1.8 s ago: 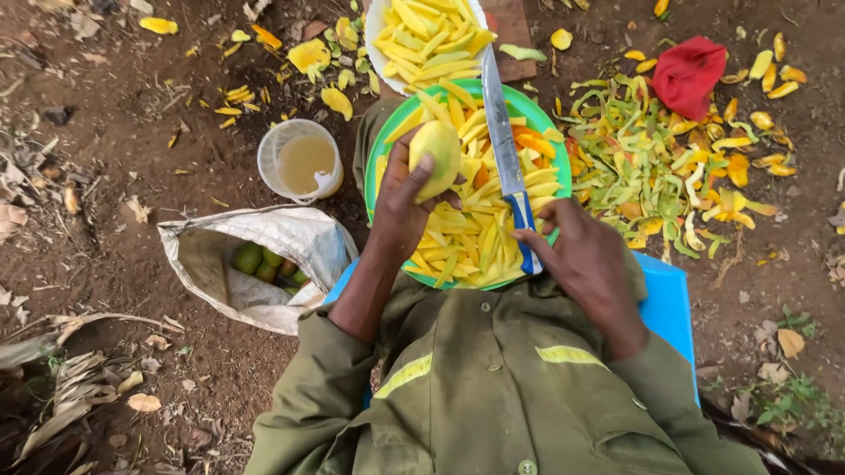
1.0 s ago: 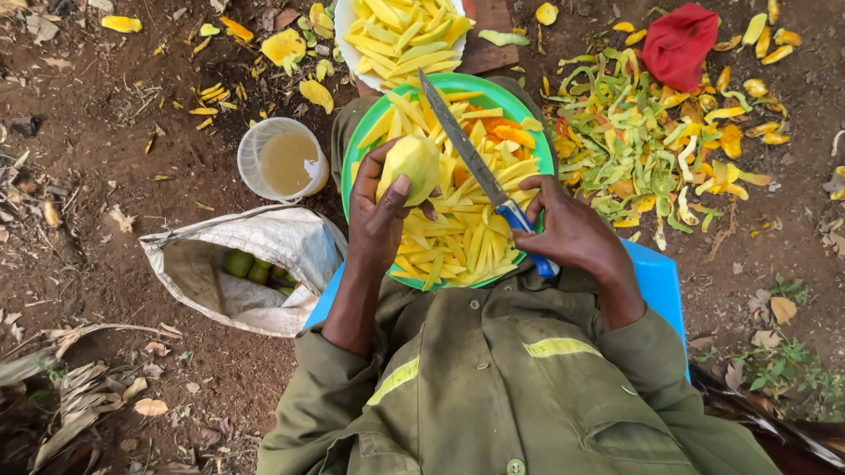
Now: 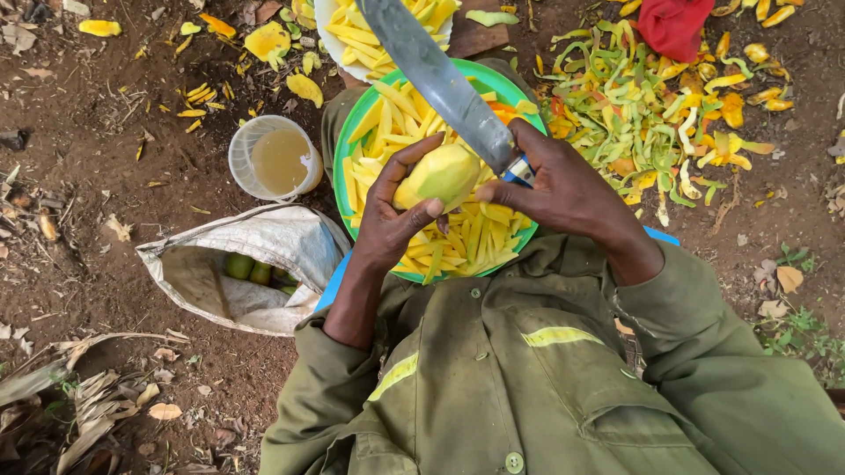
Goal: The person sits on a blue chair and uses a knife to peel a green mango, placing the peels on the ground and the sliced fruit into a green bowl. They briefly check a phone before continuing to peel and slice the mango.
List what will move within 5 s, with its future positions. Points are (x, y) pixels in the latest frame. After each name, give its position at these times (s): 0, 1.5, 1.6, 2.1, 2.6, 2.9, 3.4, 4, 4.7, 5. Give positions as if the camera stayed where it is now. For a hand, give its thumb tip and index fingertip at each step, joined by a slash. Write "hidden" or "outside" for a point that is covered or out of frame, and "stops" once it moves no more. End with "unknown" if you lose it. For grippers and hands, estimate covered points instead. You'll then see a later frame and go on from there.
large knife with blue handle: (462, 108) (447, 138) (446, 138) (445, 137) (437, 141) (430, 147) (443, 148) (732, 168) (453, 154) (446, 158)
peeled yellow mango: (440, 179) (454, 191) (453, 189) (453, 182) (443, 198) (442, 202) (435, 193) (433, 185) (442, 205) (441, 209)
left hand: (439, 203)/(434, 138) (466, 200)/(453, 157) (466, 198)/(452, 154) (465, 191)/(443, 149) (420, 172)/(436, 147) (420, 175)/(435, 150) (405, 175)/(419, 145) (408, 170)/(436, 145) (424, 185)/(449, 157) (426, 185)/(449, 161)
right hand: (473, 183)/(491, 153) (479, 186)/(502, 179) (483, 180)/(502, 178) (477, 184)/(489, 190) (453, 210)/(484, 201) (454, 210)/(480, 210) (478, 209)/(491, 216) (821, 143)/(723, 137) (462, 215)/(513, 196) (463, 206)/(501, 203)

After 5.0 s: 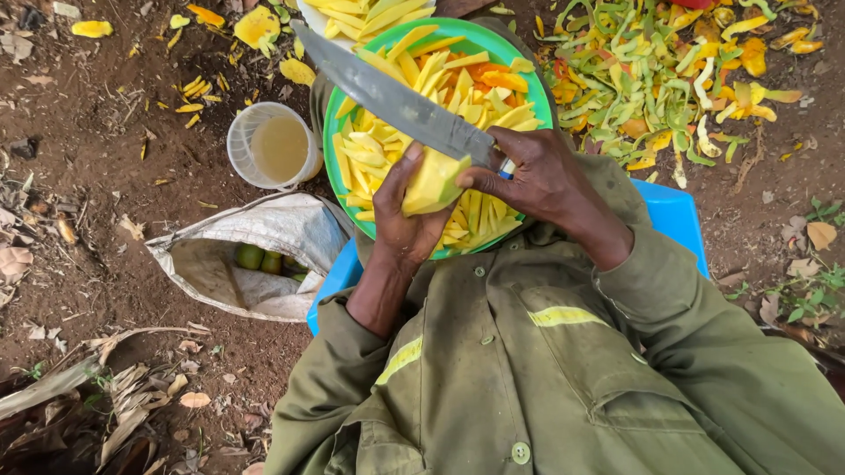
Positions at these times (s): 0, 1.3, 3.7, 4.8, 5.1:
large knife with blue handle: (432, 124) (417, 128) (800, 134) (492, 113) (493, 112)
peeled yellow mango: (433, 179) (432, 178) (425, 132) (425, 110) (431, 117)
left hand: (415, 155)/(438, 128) (408, 152)/(421, 120) (404, 127)/(393, 105) (421, 103)/(422, 78) (435, 107)/(427, 86)
right hand: (452, 174)/(494, 168) (441, 186)/(470, 187) (763, 96)/(796, 65) (513, 185)/(504, 193) (508, 181)/(509, 196)

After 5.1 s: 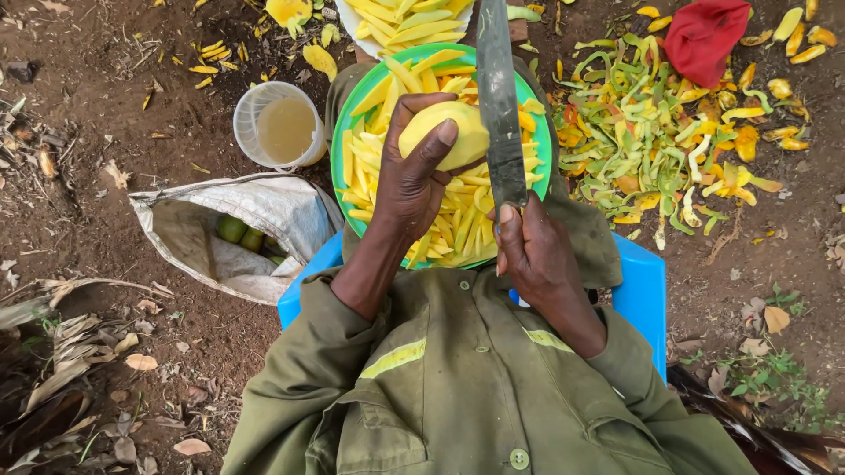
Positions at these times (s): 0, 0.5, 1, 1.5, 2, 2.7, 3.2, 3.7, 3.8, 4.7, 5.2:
large knife with blue handle: (503, 142) (493, 148) (480, 142) (482, 147) (484, 140) (485, 144) (471, 140) (460, 155) (452, 148) (447, 156) (438, 169)
peeled yellow mango: (444, 135) (449, 144) (457, 144) (466, 147) (475, 141) (485, 144) (489, 145) (476, 153) (471, 144) (474, 149) (466, 158)
left hand: (450, 127)/(446, 105) (472, 142)/(456, 110) (478, 135)/(455, 118) (497, 138)/(468, 120) (495, 128)/(472, 114) (509, 132)/(486, 115) (508, 133)/(487, 114) (492, 146)/(482, 117) (493, 141)/(476, 112) (494, 142)/(478, 113) (479, 158)/(478, 114)
right hand: (504, 211)/(501, 224) (504, 212)/(500, 230) (486, 206)/(483, 213) (491, 200)/(486, 205) (486, 196)/(479, 208) (485, 189)/(485, 201) (481, 187)/(486, 203) (471, 193)/(478, 216) (465, 193)/(466, 208) (465, 191)/(475, 215) (465, 208)/(481, 225)

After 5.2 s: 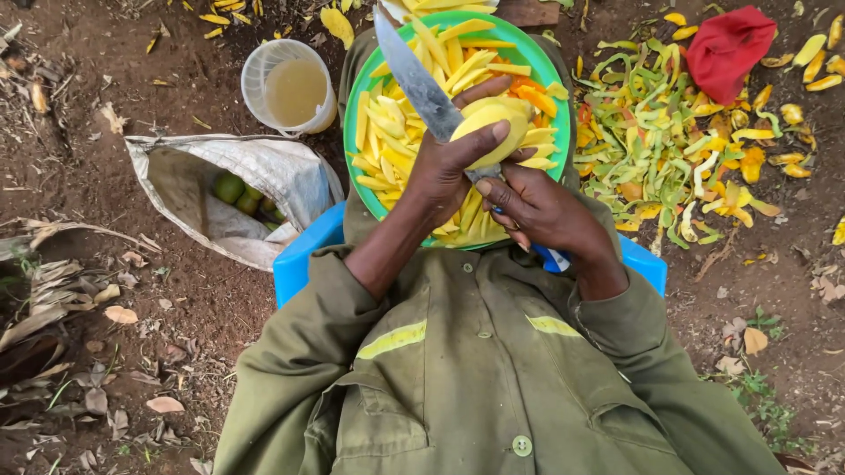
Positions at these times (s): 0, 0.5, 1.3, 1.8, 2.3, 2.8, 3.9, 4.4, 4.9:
large knife with blue handle: (458, 141) (454, 131) (567, 106) (574, 99) (551, 81) (505, 86) (440, 115) (431, 127) (429, 131)
peeled yellow mango: (491, 129) (488, 123) (497, 138) (465, 114) (482, 135) (459, 125) (405, 112) (405, 118) (404, 122)
left hand: (506, 130)/(509, 86) (497, 119)/(494, 79) (471, 121)/(491, 86) (433, 92)/(471, 66) (453, 113)/(490, 83) (427, 92)/(480, 81) (364, 69)/(415, 76) (369, 75)/(418, 77) (368, 86)/(419, 82)
right hand: (480, 184)/(494, 205) (476, 181)/(486, 191) (503, 166)/(526, 133) (512, 179)/(535, 152) (497, 155)/(522, 110) (480, 145)/(506, 108) (463, 179)/(466, 151) (452, 198)/(463, 188) (446, 201)/(454, 188)

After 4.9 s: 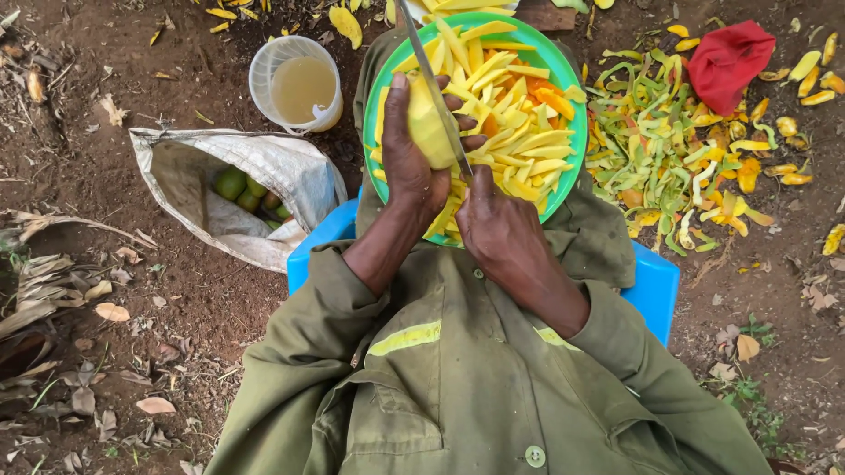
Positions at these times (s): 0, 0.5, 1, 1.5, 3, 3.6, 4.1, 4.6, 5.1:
large knife with blue handle: (452, 132) (467, 126) (480, 149) (481, 143) (467, 149) (459, 151) (459, 147) (474, 154) (559, 120)
peeled yellow mango: (430, 121) (447, 132) (458, 144) (460, 142) (446, 140) (437, 138) (442, 138) (443, 138) (458, 146)
left hand: (398, 83)/(446, 82) (450, 106)/(468, 82) (470, 119)/(477, 110) (477, 115)/(464, 105) (409, 97)/(453, 101) (396, 94)/(459, 101) (430, 112)/(458, 97) (450, 113)/(440, 94) (470, 116)/(475, 109)
right hand: (466, 202)/(475, 189) (471, 202)/(481, 187) (484, 213)/(488, 185) (494, 204)/(493, 182) (490, 210)/(488, 189) (478, 223)/(478, 198) (471, 219)/(479, 198) (484, 217)/(484, 207) (511, 180)/(530, 159)

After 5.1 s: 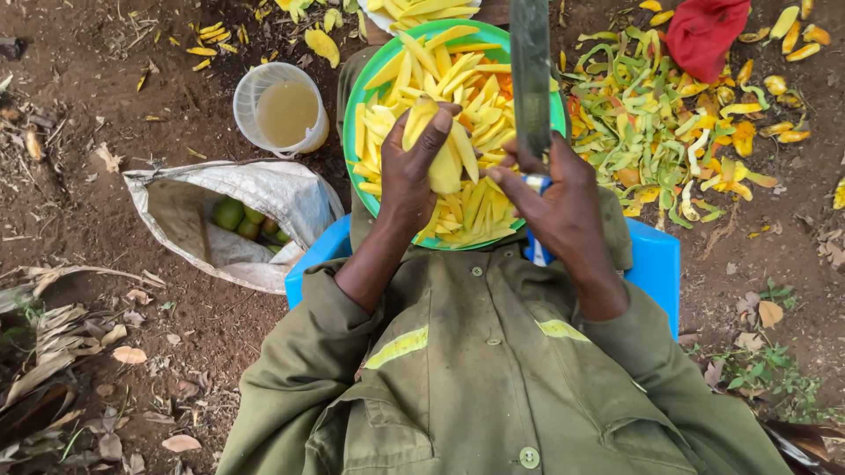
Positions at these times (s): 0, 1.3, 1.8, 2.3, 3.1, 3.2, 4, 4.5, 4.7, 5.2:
large knife with blue handle: (532, 106) (419, 149) (416, 149) (434, 150) (448, 160) (449, 164) (470, 90) (498, 114) (451, 125) (418, 151)
peeled yellow mango: (437, 145) (395, 134) (405, 142) (417, 133) (409, 148) (412, 147) (435, 153) (406, 130) (403, 133) (405, 140)
left hand: (443, 114)/(448, 107) (340, 101)/(396, 91) (352, 104)/(406, 99) (365, 103)/(421, 99) (396, 115)/(414, 103) (387, 112)/(420, 103) (453, 129)/(438, 116) (349, 98)/(412, 91) (347, 103)/(404, 89) (355, 109)/(406, 99)
right hand: (493, 172)/(509, 149) (450, 207)/(449, 185) (450, 220)/(449, 198) (455, 221)/(457, 194) (480, 218)/(464, 190) (488, 213)/(467, 190) (461, 157)/(472, 146) (490, 163)/(505, 163) (476, 193)/(475, 175) (449, 213)/(447, 193)

